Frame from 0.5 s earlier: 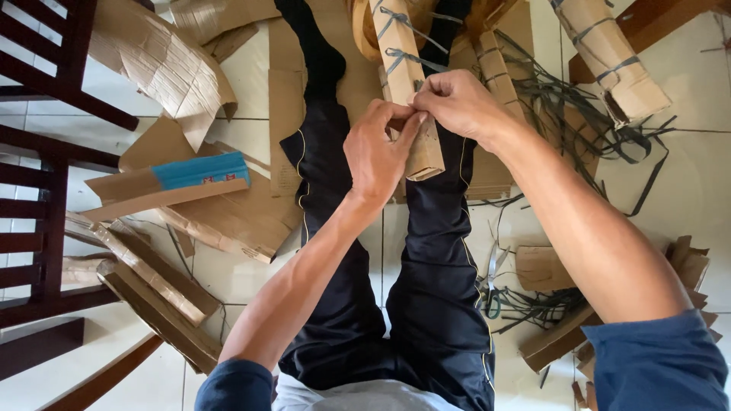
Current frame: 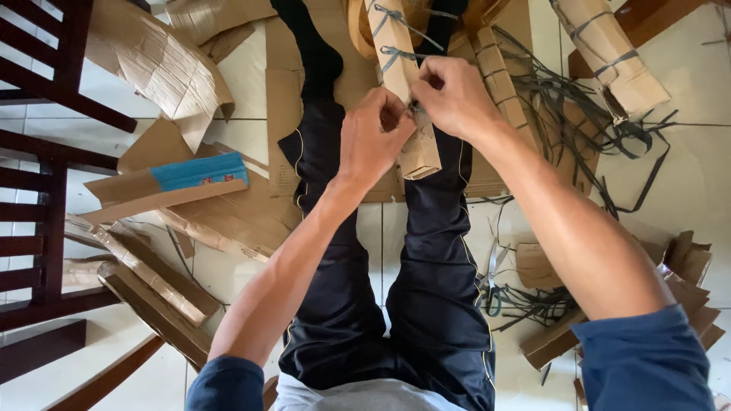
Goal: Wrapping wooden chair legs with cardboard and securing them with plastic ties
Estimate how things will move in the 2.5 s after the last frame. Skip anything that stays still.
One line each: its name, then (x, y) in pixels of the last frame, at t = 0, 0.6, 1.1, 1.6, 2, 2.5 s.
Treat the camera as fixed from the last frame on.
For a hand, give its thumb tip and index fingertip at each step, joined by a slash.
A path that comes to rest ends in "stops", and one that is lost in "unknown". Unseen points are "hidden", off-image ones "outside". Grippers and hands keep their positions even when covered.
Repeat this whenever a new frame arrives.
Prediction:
dark grey plastic tie: (412, 106) (397, 120) stops
left hand: (407, 122)/(401, 119) (354, 168)/(340, 156) (364, 235)/(371, 238) (370, 248)/(381, 245) (365, 278)/(379, 269) (374, 277)/(377, 270)
right hand: (419, 87)/(421, 98) (433, 169)/(437, 176) (369, 238)/(366, 233) (374, 239)/(371, 240) (375, 251)/(376, 249) (364, 293)/(371, 272)

